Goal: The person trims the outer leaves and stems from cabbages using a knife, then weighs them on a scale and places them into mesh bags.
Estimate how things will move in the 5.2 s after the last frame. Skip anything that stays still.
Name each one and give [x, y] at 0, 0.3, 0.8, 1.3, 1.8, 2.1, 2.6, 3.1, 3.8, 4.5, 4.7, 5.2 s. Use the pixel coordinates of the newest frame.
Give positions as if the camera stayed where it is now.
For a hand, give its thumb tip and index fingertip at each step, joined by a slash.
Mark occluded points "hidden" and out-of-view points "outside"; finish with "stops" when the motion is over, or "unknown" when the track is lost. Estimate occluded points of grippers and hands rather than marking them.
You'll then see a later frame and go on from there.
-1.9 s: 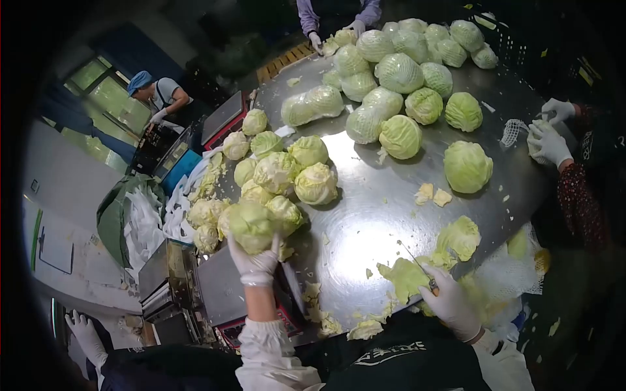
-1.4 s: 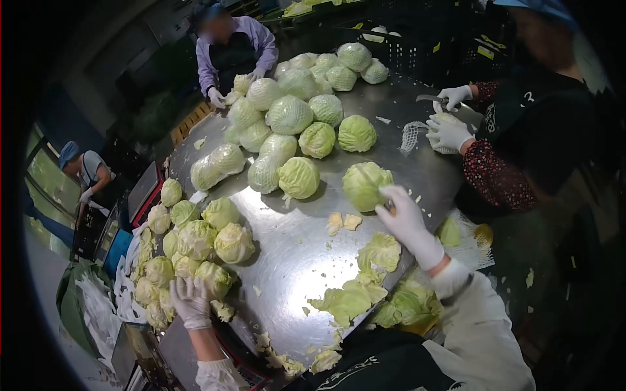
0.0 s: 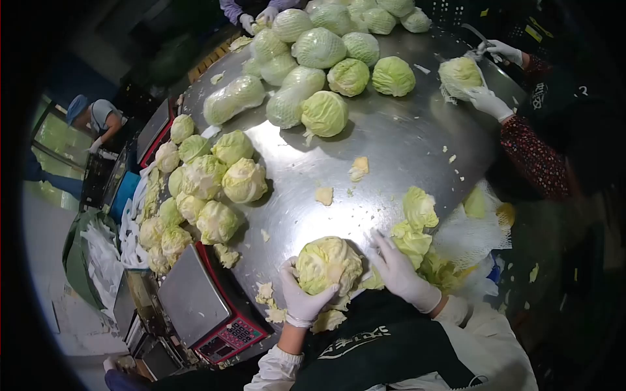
curved knife: [370, 244] [342, 254] [379, 198] [324, 274] [324, 251] [372, 206] [335, 265] [374, 206] [355, 231] [348, 246] [346, 238] [382, 228]
pale green cabbage: [329, 266] [334, 256] [323, 269] [326, 272] [329, 272] [324, 275] [331, 258] [331, 263] [339, 252] [345, 256] [346, 255] [340, 264]
loose green cabbage leaves: [409, 244] [408, 250] [399, 264] hidden hidden hidden hidden hidden hidden hidden hidden hidden
pale cabbage leaf: hidden hidden [369, 218] [438, 170] stops
left hand: [337, 285]/[299, 261] [343, 267]/[307, 241] [325, 286]/[292, 255] [346, 288]/[303, 265] [351, 287]/[309, 262] [340, 291]/[293, 262] [353, 274]/[310, 245] [342, 278]/[308, 247] [348, 272]/[315, 243] [351, 263]/[324, 242] [357, 263]/[329, 243] [342, 276]/[315, 256]
right hand: [372, 255]/[376, 233] [365, 275]/[362, 248] [388, 208]/[385, 201] [348, 288]/[345, 251] [349, 268]/[344, 253] [381, 232]/[382, 216] [361, 281]/[359, 249] [387, 224]/[386, 211] [358, 259]/[366, 225] [374, 265]/[371, 238] [372, 254]/[366, 231] [382, 253]/[386, 220]

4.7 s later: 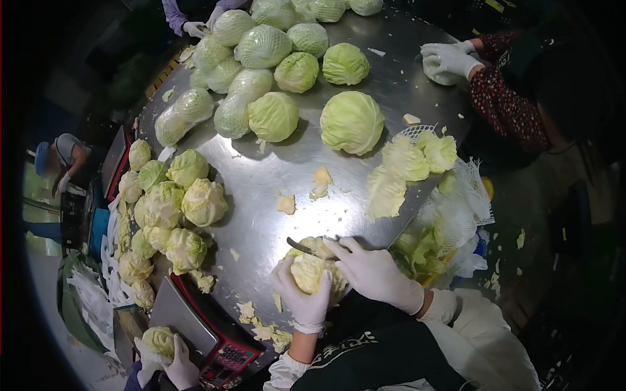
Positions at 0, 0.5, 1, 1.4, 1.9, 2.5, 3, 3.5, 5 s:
curved knife: [313, 251] [350, 234] [308, 261] [321, 212] [378, 206] [322, 266] [350, 239] [313, 284] [301, 270]
pale green cabbage: [317, 268] [314, 277] [313, 274] [324, 280] [291, 295] [323, 287] [329, 298] [322, 304] [310, 294]
left hand: [330, 274]/[297, 258] [318, 289]/[285, 273] [319, 282]/[286, 269] [337, 294]/[302, 280] [285, 303]/[263, 294] [342, 300]/[305, 273] [346, 320]/[321, 293] [350, 319]/[320, 296] [340, 305]/[305, 282]
right hand: [343, 264]/[334, 240] [355, 260]/[354, 224] [338, 270]/[330, 243] [340, 224]/[343, 224] [389, 225]/[396, 197] [348, 276]/[340, 258] [341, 246]/[350, 241] [331, 290]/[331, 279] [329, 293]/[329, 269]

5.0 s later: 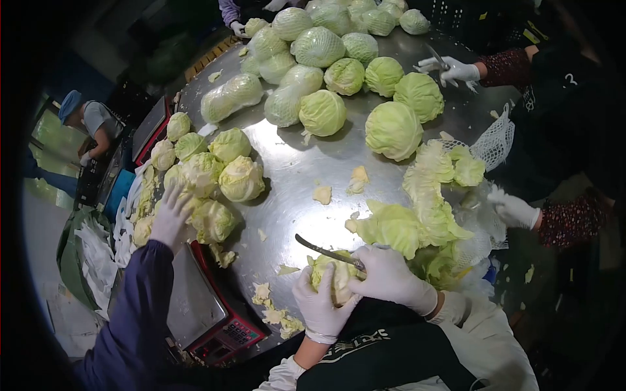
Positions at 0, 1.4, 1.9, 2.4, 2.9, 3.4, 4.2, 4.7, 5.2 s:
curved knife: [331, 253] [417, 233] [348, 247] [389, 202] [388, 229] [396, 202] [404, 179] [347, 271] [347, 274]
pale green cabbage: [335, 278] [296, 282] [332, 268] [306, 262] [181, 184] [195, 176] [202, 172] stops
large pale green cabbage: [393, 131] [393, 131] [393, 131] [393, 131] [393, 131] [393, 131] [348, 211] [325, 278] [334, 273]
left hand: [360, 294]/[334, 264] [267, 286]/[293, 265] [340, 294]/[293, 264] [289, 266]/[291, 248] [174, 180]/[171, 180] [211, 168]/[179, 159] [353, 225]/[322, 181] [336, 296]/[298, 262] [350, 286]/[316, 263]
right hand: [353, 278]/[358, 257] [406, 236]/[412, 220] [351, 271]/[353, 260] [386, 227]/[384, 219] [389, 255]/[386, 248] [407, 223]/[408, 206] [398, 209]/[404, 186] [359, 290]/[360, 272] [376, 297]/[376, 282]

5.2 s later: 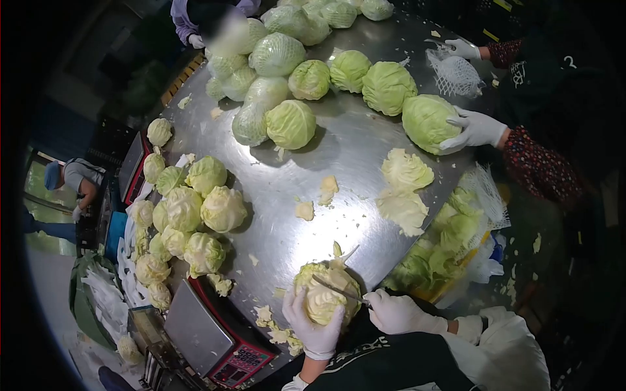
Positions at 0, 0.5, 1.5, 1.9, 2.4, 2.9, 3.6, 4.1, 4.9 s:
curved knife: [340, 291] [346, 280] [310, 285] [309, 277] [321, 284] [334, 291] [330, 226] [314, 298] hidden
large pale green cabbage: [328, 292] [329, 290] [312, 312] [318, 308] [288, 320] [330, 301] [334, 306] [322, 306] [295, 314]
left hand: [343, 306]/[304, 289] [348, 300]/[310, 284] [329, 327]/[288, 318] [334, 324]/[288, 308] [275, 331]/[268, 315] [332, 312]/[300, 285] [348, 326]/[302, 293] [332, 324]/[290, 305] [289, 334]/[269, 308]
right hand: [373, 311]/[371, 296] [374, 300]/[375, 295] [337, 305]/[326, 278] [336, 289]/[325, 274] [383, 281]/[378, 272] [365, 299]/[359, 272] [352, 235]/[347, 228] [342, 301]/[331, 274] [379, 251]/[388, 216]

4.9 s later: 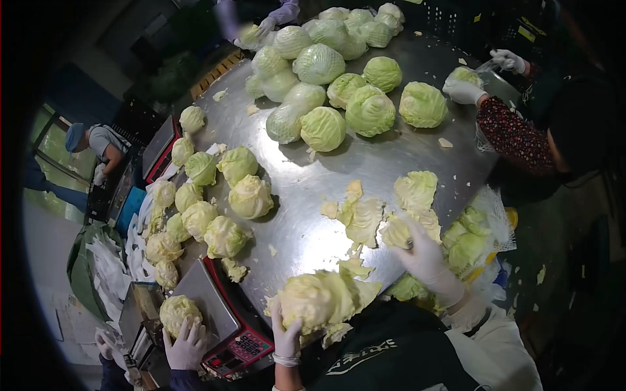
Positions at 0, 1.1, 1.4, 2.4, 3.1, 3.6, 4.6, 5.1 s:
curved knife: hidden [330, 283] [330, 261] [360, 251] [359, 229] [399, 217] [349, 256] [347, 253]
large pale green cabbage: [308, 302] [333, 288] [336, 285] [327, 297] [338, 289] [338, 290] [288, 307] [274, 300]
left hand: [301, 318]/[284, 293] [343, 297]/[306, 282] [353, 300]/[310, 286] [333, 305]/[297, 298] [331, 298]/[309, 285] [353, 304]/[312, 272] [278, 314]/[267, 294] [292, 308]/[276, 280]
right hand: [396, 248]/[407, 218] [358, 294]/[351, 271] [355, 280]/[355, 271] [363, 279]/[359, 256] [373, 251]/[358, 253] [385, 243]/[386, 241] [370, 276]/[370, 245] [428, 272]/[432, 249]

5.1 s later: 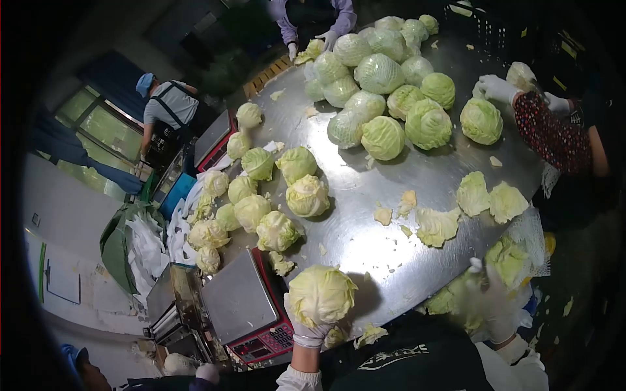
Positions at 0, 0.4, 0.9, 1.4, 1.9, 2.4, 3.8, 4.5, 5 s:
curved knife: [397, 259] [398, 256] [429, 270] [409, 282] [419, 227] [424, 179] [415, 271] [426, 256] [394, 291]
large pale green cabbage: [321, 296] [349, 299] [225, 245] [225, 245] [220, 236] hidden hidden hidden hidden
green cabbage with stem: [382, 138] [382, 138] [382, 138] [382, 138] [380, 137] [387, 172] [395, 283] [394, 294] [386, 297]
left hand: [338, 305]/[325, 278] [348, 301]/[354, 277] [202, 251]/[219, 237] [232, 235]/[208, 237] [231, 224]/[212, 217] [327, 202]/[318, 186] [414, 295]/[389, 268] [408, 313]/[390, 290] [404, 316]/[368, 283]
right hand: [468, 286]/[475, 264] [384, 284]/[382, 271] [425, 296]/[424, 280] [411, 304]/[410, 283] [383, 128]/[382, 116] [414, 206]/[414, 189] [434, 301]/[429, 277] [435, 278]/[430, 270] [413, 314]/[417, 285]

